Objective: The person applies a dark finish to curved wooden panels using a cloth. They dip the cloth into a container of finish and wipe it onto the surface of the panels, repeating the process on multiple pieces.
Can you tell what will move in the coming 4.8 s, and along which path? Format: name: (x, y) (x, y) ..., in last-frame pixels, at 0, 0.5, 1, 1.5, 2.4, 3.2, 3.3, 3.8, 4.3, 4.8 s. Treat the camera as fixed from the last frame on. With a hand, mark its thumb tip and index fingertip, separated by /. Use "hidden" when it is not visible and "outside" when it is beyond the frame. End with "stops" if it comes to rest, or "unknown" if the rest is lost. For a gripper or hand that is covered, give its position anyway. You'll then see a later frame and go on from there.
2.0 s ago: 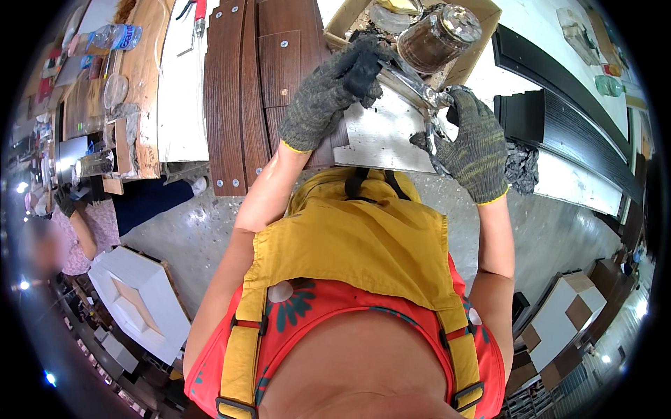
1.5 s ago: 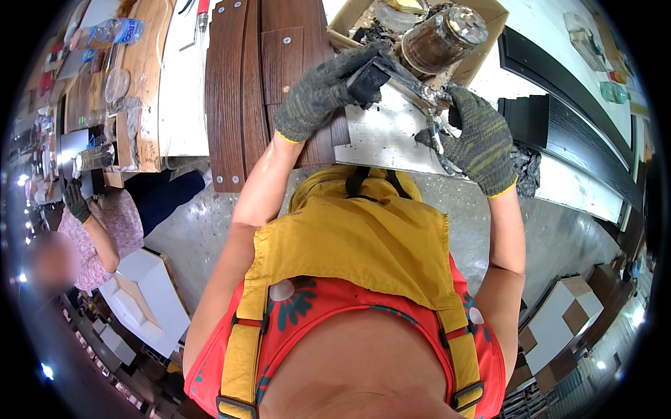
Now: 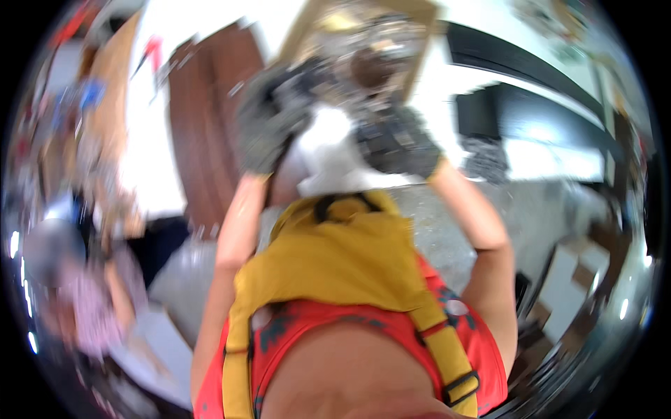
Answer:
large metal scissors: (369, 110) (350, 106) (367, 102) (361, 101) (362, 102) (362, 99) stops
small black sponge block: (299, 84) (281, 83) (287, 77) (288, 84) (304, 91) (313, 93) (312, 92) (319, 94) stops
left hand: (307, 102)/(290, 74) (296, 98)/(279, 70) (289, 89)/(285, 71) (293, 91)/(289, 70) (304, 92)/(305, 74) (313, 96)/(310, 79) (313, 96)/(311, 78) (321, 97)/(322, 80) (323, 100)/(325, 83) (322, 101)/(319, 81)
right hand: (369, 135)/(364, 131) (366, 98)/(335, 115) (355, 132)/(353, 119) (361, 134)/(384, 96) (368, 131)/(389, 90) (369, 124)/(384, 85) stops

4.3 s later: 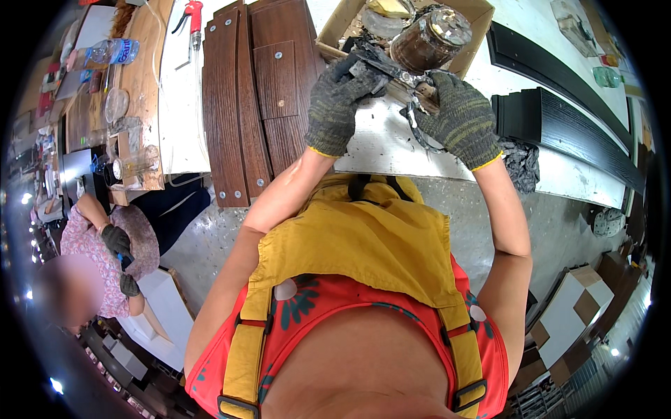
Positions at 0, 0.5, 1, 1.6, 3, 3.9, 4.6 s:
small black sponge block: (369, 73) (366, 71) (368, 72) (345, 58) (354, 63) (363, 61) (348, 49)
left hand: (369, 77)/(372, 61) (368, 78)/(367, 58) (365, 77)/(367, 59) (353, 71)/(346, 43) (374, 83)/(345, 51) (378, 79)/(353, 46) (359, 70)/(342, 36)
right hand: (414, 108)/(433, 74) (412, 108)/(430, 73) (414, 105)/(433, 88) (412, 113)/(402, 107) (406, 120)/(438, 84) (411, 101)/(432, 71) (433, 80)/(410, 91)

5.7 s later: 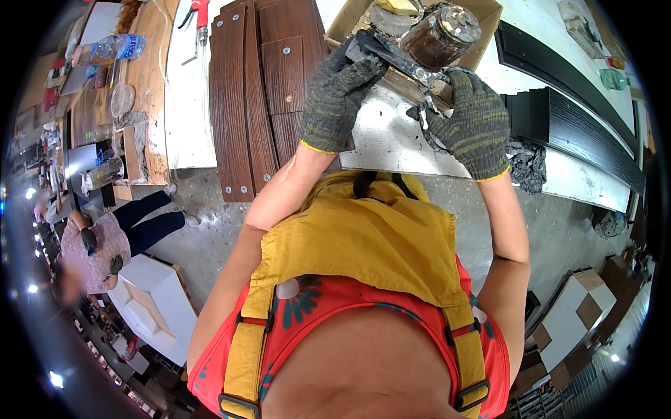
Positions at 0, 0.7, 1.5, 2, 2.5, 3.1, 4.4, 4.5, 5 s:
large metal scissors: (424, 80) (428, 91) (420, 77) (422, 77) (431, 89) (407, 85) (455, 94) (455, 97) (428, 70)
small black sponge block: (364, 48) (344, 42) (356, 51) (361, 56) (347, 52) (352, 58) (376, 53) (379, 52) (344, 49)
left hand: (372, 76)/(380, 57) (352, 59)/(343, 32) (369, 69)/(356, 35) (369, 73)/(357, 43) (358, 68)/(339, 39) (367, 70)/(342, 50) (364, 57)/(355, 33) (361, 58)/(354, 33) (344, 60)/(327, 36)
right hand: (425, 106)/(449, 72) (431, 98)/(420, 99) (426, 101)/(447, 66) (427, 101)/(447, 75) (425, 107)/(441, 79) (401, 110)/(425, 82) (435, 112)/(422, 109) (443, 104)/(426, 106) (460, 62)/(417, 75)

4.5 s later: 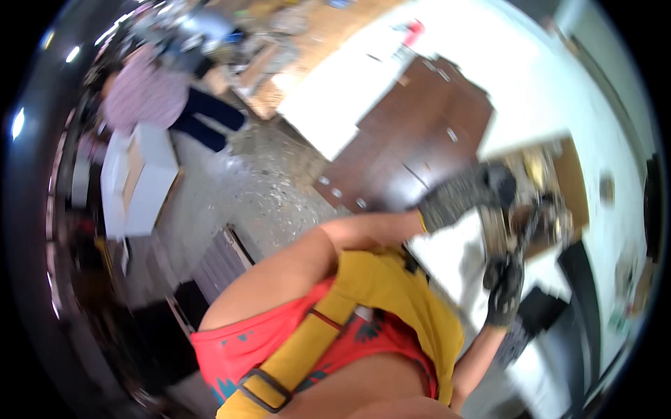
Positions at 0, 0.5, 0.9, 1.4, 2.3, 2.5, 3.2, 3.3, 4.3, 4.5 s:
large metal scissors: (518, 249) (510, 218) (507, 216) (502, 227) (459, 210) (465, 213) (497, 224) (489, 213) (333, 91) (306, 96)
small black sponge block: (500, 185) (482, 163) (467, 158) (448, 158) (419, 157) (434, 165) (443, 175) (418, 171) (258, 209) (254, 198)
left hand: (488, 179)/(496, 158) (478, 172)/(477, 143) (459, 173)/(465, 155) (448, 178)/(453, 149) (425, 174)/(415, 149) (434, 181)/(430, 156) (444, 196)/(434, 160) (423, 191)/(410, 154) (264, 217)/(252, 203) (261, 205)/(248, 190)
right hand: (508, 249)/(495, 241) (535, 226)/(503, 214) (524, 231)/(494, 215) (518, 254)/(478, 227) (455, 233)/(482, 212) (458, 237)/(488, 214) (485, 227)/(478, 225) (477, 219)/(471, 216) (333, 79)/(333, 80) (313, 104)/(312, 99)

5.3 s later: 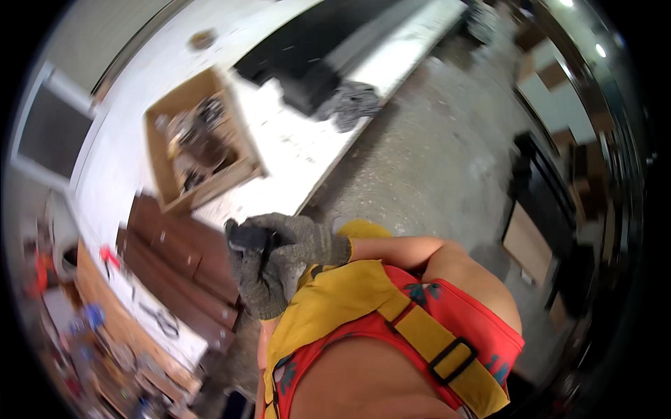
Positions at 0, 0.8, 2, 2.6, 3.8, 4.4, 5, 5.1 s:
small black sponge block: (250, 238) (483, 131) (503, 108) (513, 130) (503, 125) (496, 107) (470, 87) (464, 72)
left hand: (251, 253)/(236, 230) (489, 129)/(490, 131) (503, 111)/(509, 109) (548, 65)/(546, 66) (547, 86)/(551, 87) (527, 75)/(530, 76) (464, 63)/(461, 61) (448, 58)/(443, 55)
right hand: (270, 258)/(248, 225) (478, 140)/(480, 129) (506, 113)/(498, 109) (518, 135)/(513, 131) (507, 129)/(502, 127) (499, 114)/(495, 110) (468, 94)/(467, 88) (465, 77)/(460, 73)

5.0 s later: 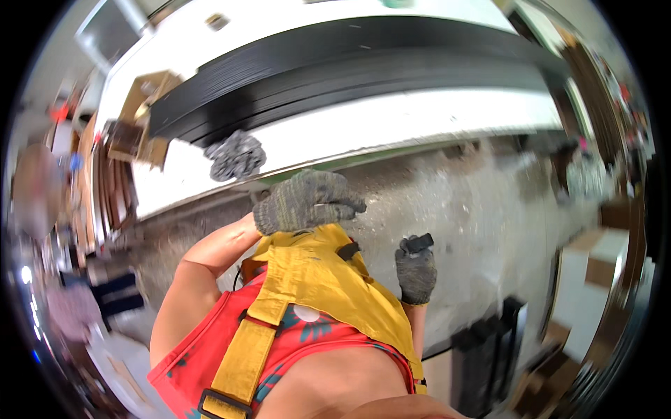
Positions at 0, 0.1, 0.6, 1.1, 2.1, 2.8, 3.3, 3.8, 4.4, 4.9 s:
small black sponge block: (418, 243) (423, 222) (362, 80) (328, 27) (338, 21) (337, 19) (338, 20) stops
left hand: (350, 219)/(361, 211) (333, 194)/(342, 183) (259, 148)/(258, 139) (262, 142)/(235, 140) (263, 144)/(244, 143) stops
right hand: (404, 248)/(414, 241) (412, 229)/(417, 218) (369, 76)/(360, 76) (335, 9)/(317, 20) (340, 11)/(325, 18) stops

